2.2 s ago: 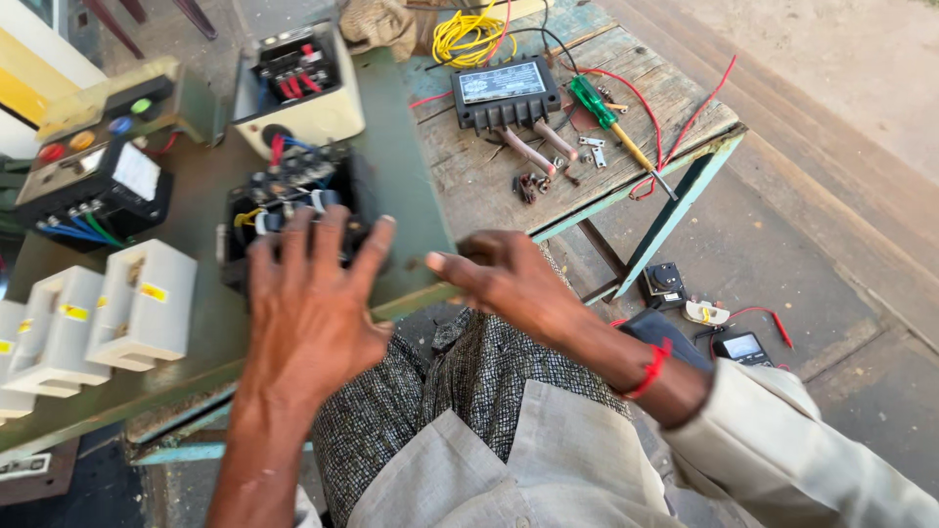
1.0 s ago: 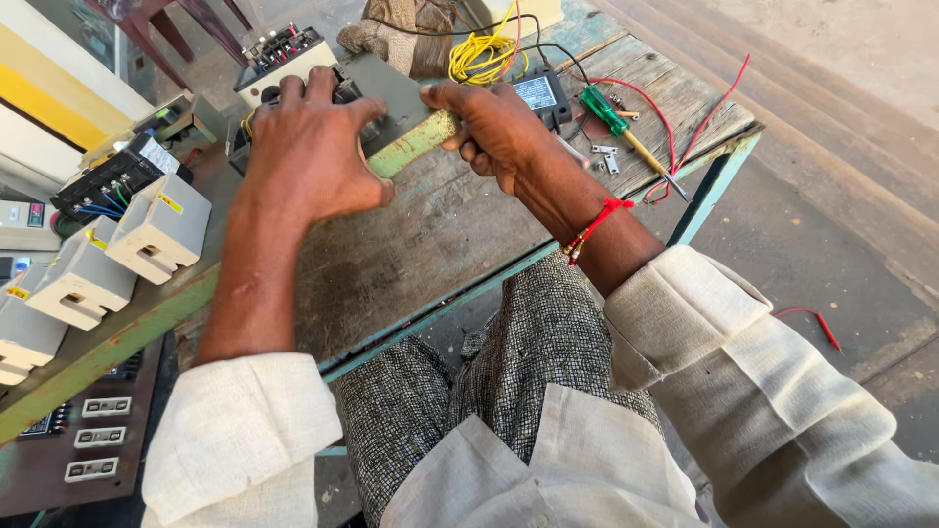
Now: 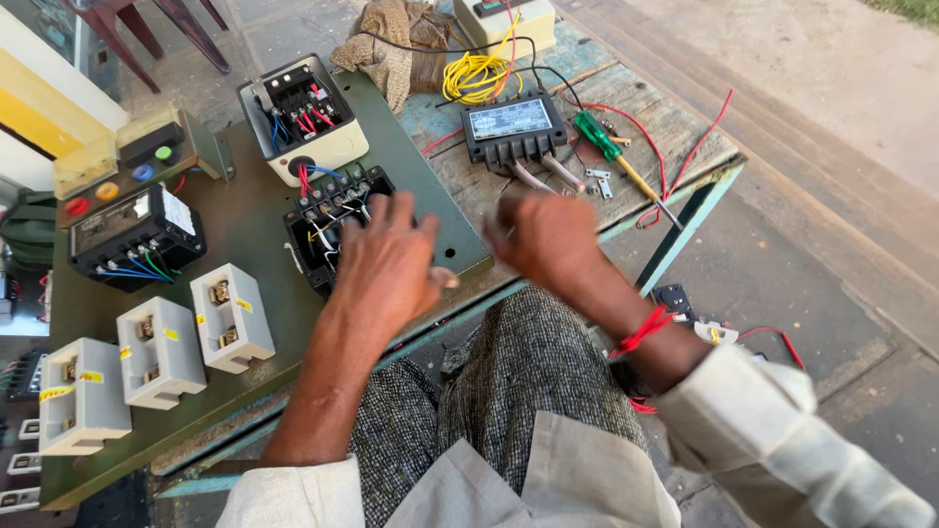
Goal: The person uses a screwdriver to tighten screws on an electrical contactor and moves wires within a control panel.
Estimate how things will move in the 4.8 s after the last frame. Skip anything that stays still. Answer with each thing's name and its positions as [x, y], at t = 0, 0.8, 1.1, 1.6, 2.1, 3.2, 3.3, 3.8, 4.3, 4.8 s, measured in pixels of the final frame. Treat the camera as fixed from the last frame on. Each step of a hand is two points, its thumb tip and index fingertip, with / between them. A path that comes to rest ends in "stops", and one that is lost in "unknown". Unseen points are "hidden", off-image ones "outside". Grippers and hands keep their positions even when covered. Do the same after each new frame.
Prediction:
green metal control panel with mounted components: [242, 235] [303, 261] stops
black labelled module with thick cable stubs: [512, 125] [521, 129] [512, 141] [531, 159] stops
green-handled screwdriver: [621, 161] [621, 161] [621, 161] [621, 161] [621, 161] [621, 161] [621, 161] [652, 165] [520, 153] [361, 188]
left hand: [452, 286]/[429, 227] [531, 238]/[517, 200] [536, 251]/[527, 199] [561, 278]/[535, 248] [530, 290]/[535, 271] [572, 302]/[554, 257] [573, 301]/[557, 255] [577, 307]/[567, 246] [508, 281]/[518, 240] [440, 279]/[432, 259]
right hand: [491, 225]/[515, 237] [553, 131]/[551, 142] [545, 144]/[548, 160] [598, 160]/[598, 149] [593, 155]/[588, 151] [619, 232]/[615, 218] [661, 221]/[660, 208] [692, 204]/[705, 191] [586, 188]/[576, 189] [406, 228]/[404, 203]

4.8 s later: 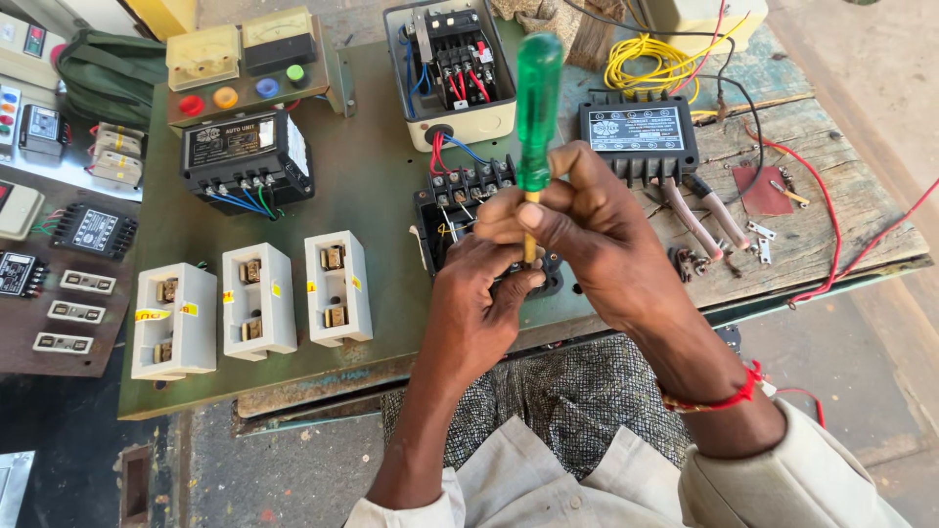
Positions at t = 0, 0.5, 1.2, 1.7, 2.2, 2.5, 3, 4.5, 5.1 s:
green-handled screwdriver: [533, 183] [530, 217] [533, 227] [559, 210] [532, 199] [507, 214] [524, 213] [571, 205] [551, 225]
left hand: [536, 273]/[534, 249] [528, 273]/[520, 264] [531, 276]/[517, 268] [540, 269]/[535, 258] [535, 275]/[538, 249] [540, 254]/[515, 253] [547, 247]/[525, 242] [539, 266]/[544, 239] [543, 266]/[533, 256]
right hand: [523, 212]/[528, 179] [508, 233]/[492, 205] [517, 235]/[503, 195] [595, 112]/[551, 213] [541, 80]/[519, 214] [520, 98]/[488, 194] [529, 68]/[501, 169] [622, 66]/[539, 208] [611, 174]/[513, 180]

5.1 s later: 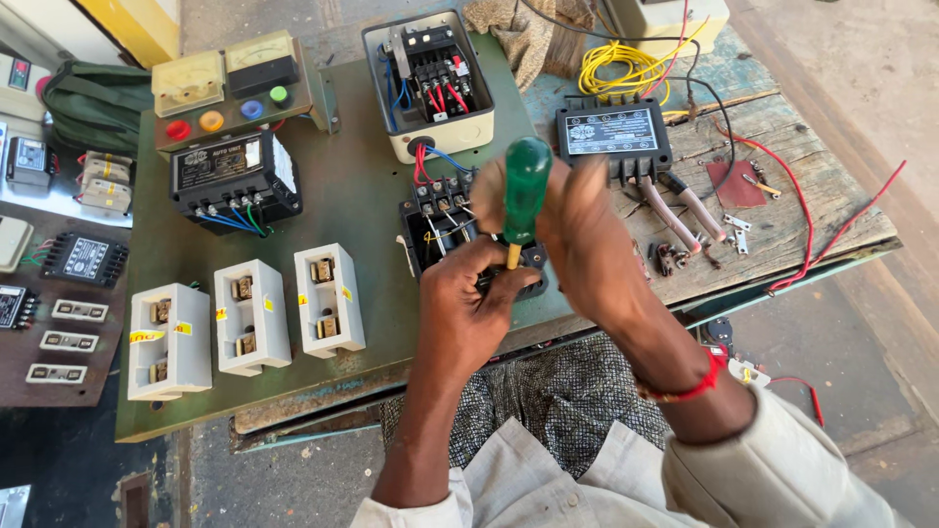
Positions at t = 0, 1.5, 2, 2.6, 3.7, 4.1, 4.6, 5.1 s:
green-handled screwdriver: [519, 227] [544, 214] [542, 218] [615, 198] [862, 177] [799, 161] [534, 182] [532, 193]
left hand: [529, 271]/[518, 262] [506, 303]/[501, 271] [506, 306]/[502, 274] [504, 303]/[502, 277] [642, 246]/[647, 219] [632, 222]/[643, 215] [534, 260]/[528, 245] [535, 275]/[526, 255]
right hand: [577, 180]/[491, 190] [506, 261]/[512, 228] [515, 264]/[512, 226] [561, 246]/[560, 215] [774, 205]/[787, 192] [730, 196]/[736, 178] [516, 238]/[519, 217] [512, 252]/[517, 227]

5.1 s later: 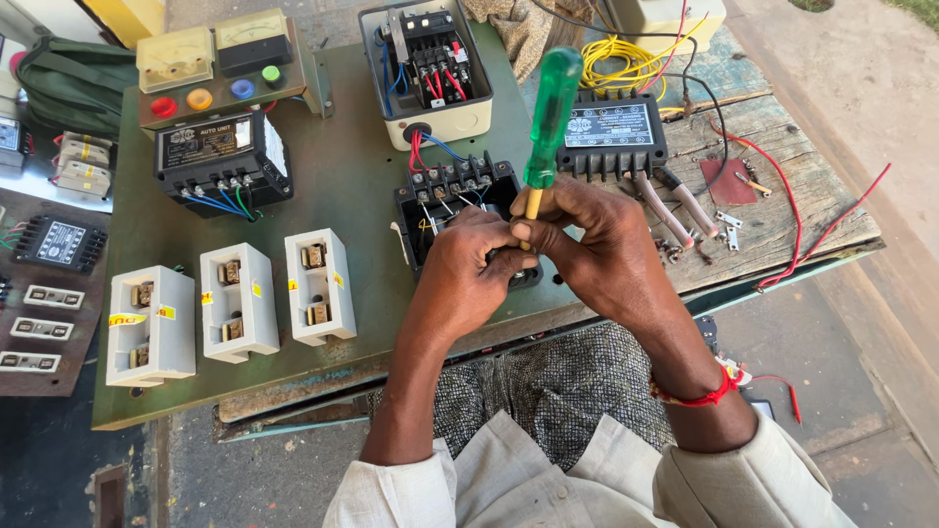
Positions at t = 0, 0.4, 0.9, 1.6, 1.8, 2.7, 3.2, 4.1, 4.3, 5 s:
green-handled screwdriver: [538, 176] [546, 192] [567, 194] [566, 188] [572, 174] [586, 182] [587, 192] [553, 202] [565, 200] [554, 201]
left hand: [536, 260]/[529, 240] [537, 261]/[528, 245] [532, 269]/[538, 244] [548, 246]/[562, 222] [550, 258]/[554, 242] [544, 249]/[555, 234] [544, 242]/[554, 229] [535, 246]/[527, 230] [534, 255]/[539, 241] [528, 249]/[521, 240]
right hand: [516, 235]/[521, 210] [518, 242]/[524, 220] [644, 90]/[566, 223] [606, 46]/[559, 178] [621, 50]/[547, 179] [671, 69]/[551, 171] [673, 73]/[562, 169] [520, 232]/[541, 195] [528, 234]/[543, 197] [521, 238]/[524, 206]

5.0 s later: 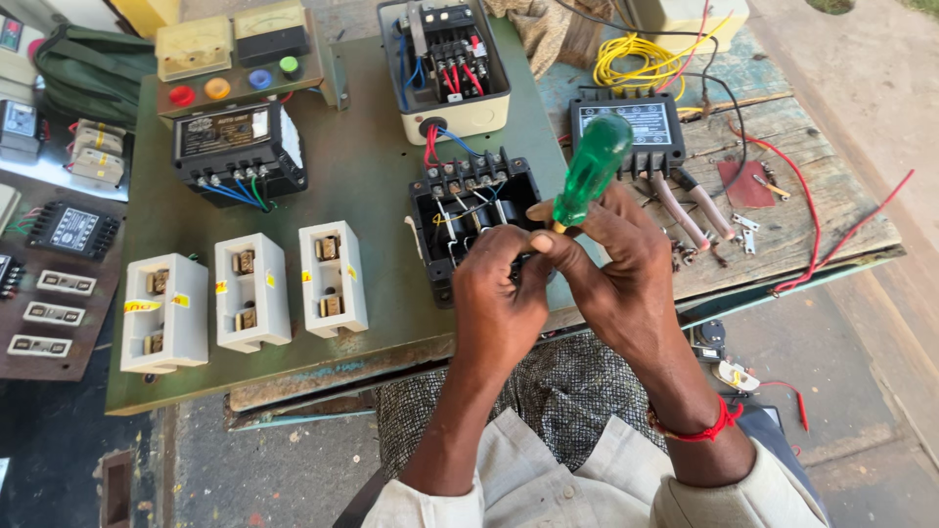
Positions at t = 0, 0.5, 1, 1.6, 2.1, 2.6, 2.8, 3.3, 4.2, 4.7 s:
green-handled screwdriver: [572, 205] [561, 202] [564, 208] [562, 189] [571, 196] [610, 198] [665, 180] [877, 162] [652, 120] [551, 156]
left hand: [542, 253]/[535, 243] [549, 251]/[544, 233] [554, 259]/[543, 245] [553, 258]/[541, 243] [531, 297]/[530, 264] [528, 294]/[529, 257] [534, 291]/[533, 262] [661, 244]/[668, 214] [591, 213]/[593, 196] [535, 230]/[535, 218]
right hand: [537, 242]/[541, 209] [540, 241]/[541, 213] [541, 244]/[545, 212] [544, 236]/[543, 211] [545, 241]/[552, 219] [570, 243]/[575, 221] [611, 222]/[615, 203] [806, 182]/[810, 178] [620, 166]/[620, 154] [529, 197]/[533, 180]

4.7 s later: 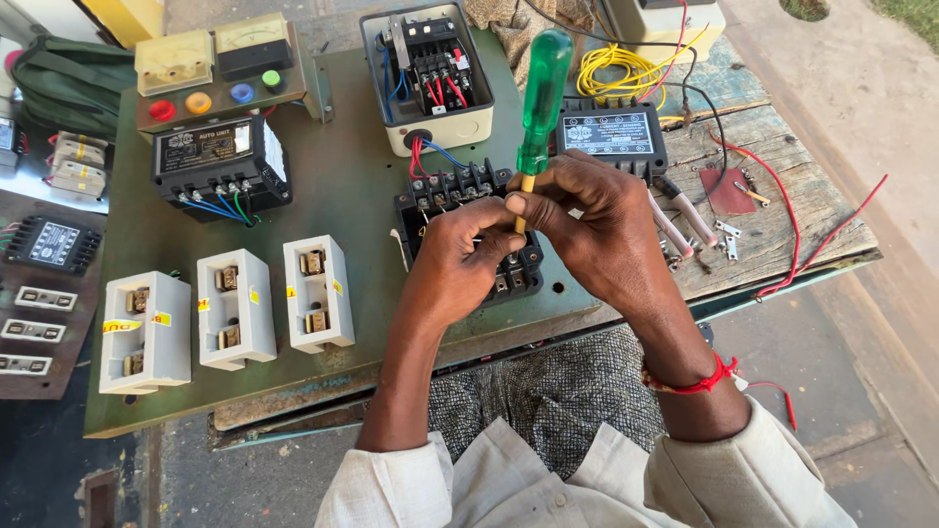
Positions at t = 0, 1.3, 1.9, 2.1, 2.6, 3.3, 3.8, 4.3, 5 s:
green-handled screwdriver: [533, 161] [547, 163] [533, 179] [536, 172] [543, 172] [530, 178] [552, 172] [563, 171] [581, 175]
left hand: [520, 235]/[520, 222] [526, 246]/[534, 228] [534, 241]/[536, 219] [528, 237]/[522, 230] [523, 235]/[531, 224] [533, 224]/[517, 224] [541, 232]/[538, 211] [537, 238]/[540, 217] [520, 285]/[514, 251]
right hand: [512, 202]/[515, 186] [632, 56]/[527, 176] [613, 87]/[519, 190] [620, 96]/[526, 183] [589, 74]/[520, 175] [584, 90]/[523, 162] [603, 56]/[516, 142] [646, 36]/[539, 154] [707, 48]/[589, 154]

